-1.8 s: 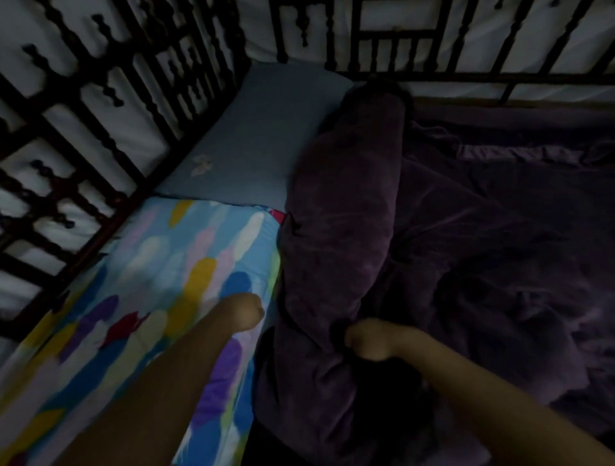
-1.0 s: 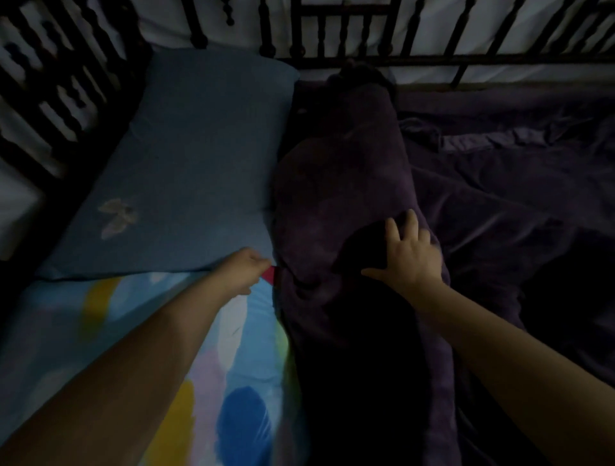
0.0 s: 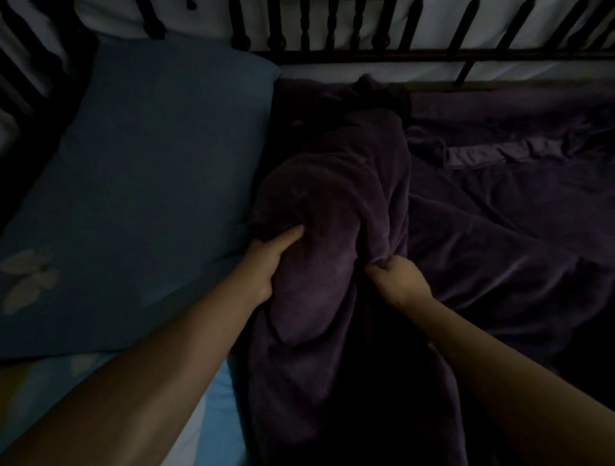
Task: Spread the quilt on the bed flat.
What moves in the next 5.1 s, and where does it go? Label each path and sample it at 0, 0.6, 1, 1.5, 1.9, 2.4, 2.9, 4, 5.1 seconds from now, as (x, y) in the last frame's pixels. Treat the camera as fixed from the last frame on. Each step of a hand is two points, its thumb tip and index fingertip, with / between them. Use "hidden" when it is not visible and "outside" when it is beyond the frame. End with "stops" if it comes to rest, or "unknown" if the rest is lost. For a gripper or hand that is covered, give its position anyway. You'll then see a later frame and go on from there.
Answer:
purple plush quilt: (461, 279) (276, 161) (321, 221) (330, 227) (319, 223) (306, 200) (315, 226) (424, 305) (596, 405)
left hand: (308, 225)/(301, 222) outside (118, 182)/(97, 152) (137, 200)/(105, 172) (86, 165)/(81, 177) outside (100, 185)/(77, 162) (174, 447)/(171, 417) outside
right hand: (358, 258)/(363, 275) outside (154, 232)/(163, 210) (245, 170)/(284, 132) (262, 151)/(277, 151) (230, 61)/(248, 36) (190, 192)/(196, 167) outside unknown

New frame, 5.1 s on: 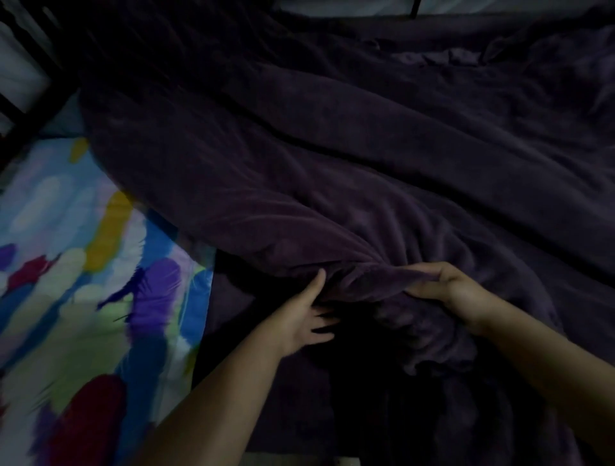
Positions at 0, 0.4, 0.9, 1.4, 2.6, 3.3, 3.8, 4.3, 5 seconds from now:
purple plush quilt: (432, 202) (452, 326) outside (242, 377) (348, 257) (280, 426) outside (166, 393) hidden
left hand: (325, 268)/(340, 282) (229, 361)/(238, 365) outside outside (240, 349)/(239, 336) unknown
right hand: (403, 293)/(382, 284) outside outside outside (348, 332)/(354, 331) (371, 377)/(386, 352) outside outside/(118, 459) unknown

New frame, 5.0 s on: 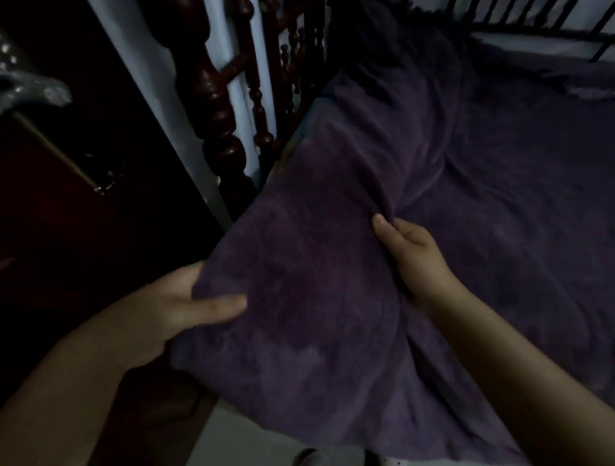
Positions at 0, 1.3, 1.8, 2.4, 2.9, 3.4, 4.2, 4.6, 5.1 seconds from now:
purple plush quilt: (461, 240) (526, 274) (498, 222) (461, 197) (501, 215) (574, 264) stops
left hand: (227, 344)/(262, 282) (226, 406)/(222, 393) (347, 237)/(334, 242) (258, 171)/(256, 157) (319, 243)/(325, 224) (520, 277)/(510, 270) outside outside outside
right hand: (367, 215)/(352, 242) (391, 342)/(393, 336) (375, 253)/(397, 252) (309, 194)/(316, 208) (387, 285)/(383, 284) (604, 302)/(595, 294) outside outside outside

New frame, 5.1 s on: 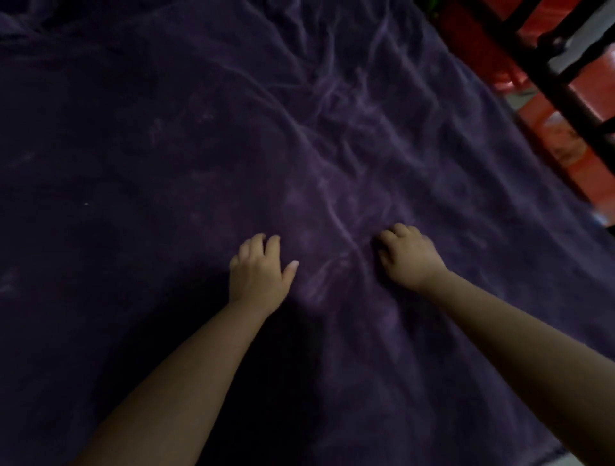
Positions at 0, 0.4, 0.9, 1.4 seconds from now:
purple plush quilt: (231, 221) (300, 207) (358, 179) (305, 183)
left hand: (292, 259)/(273, 234) (388, 230)/(366, 206) (439, 202)/(422, 169) (374, 201)/(361, 174)
right hand: (379, 248)/(379, 234) (485, 198)/(536, 177) (563, 156)/(564, 130) (501, 160)/(510, 151)

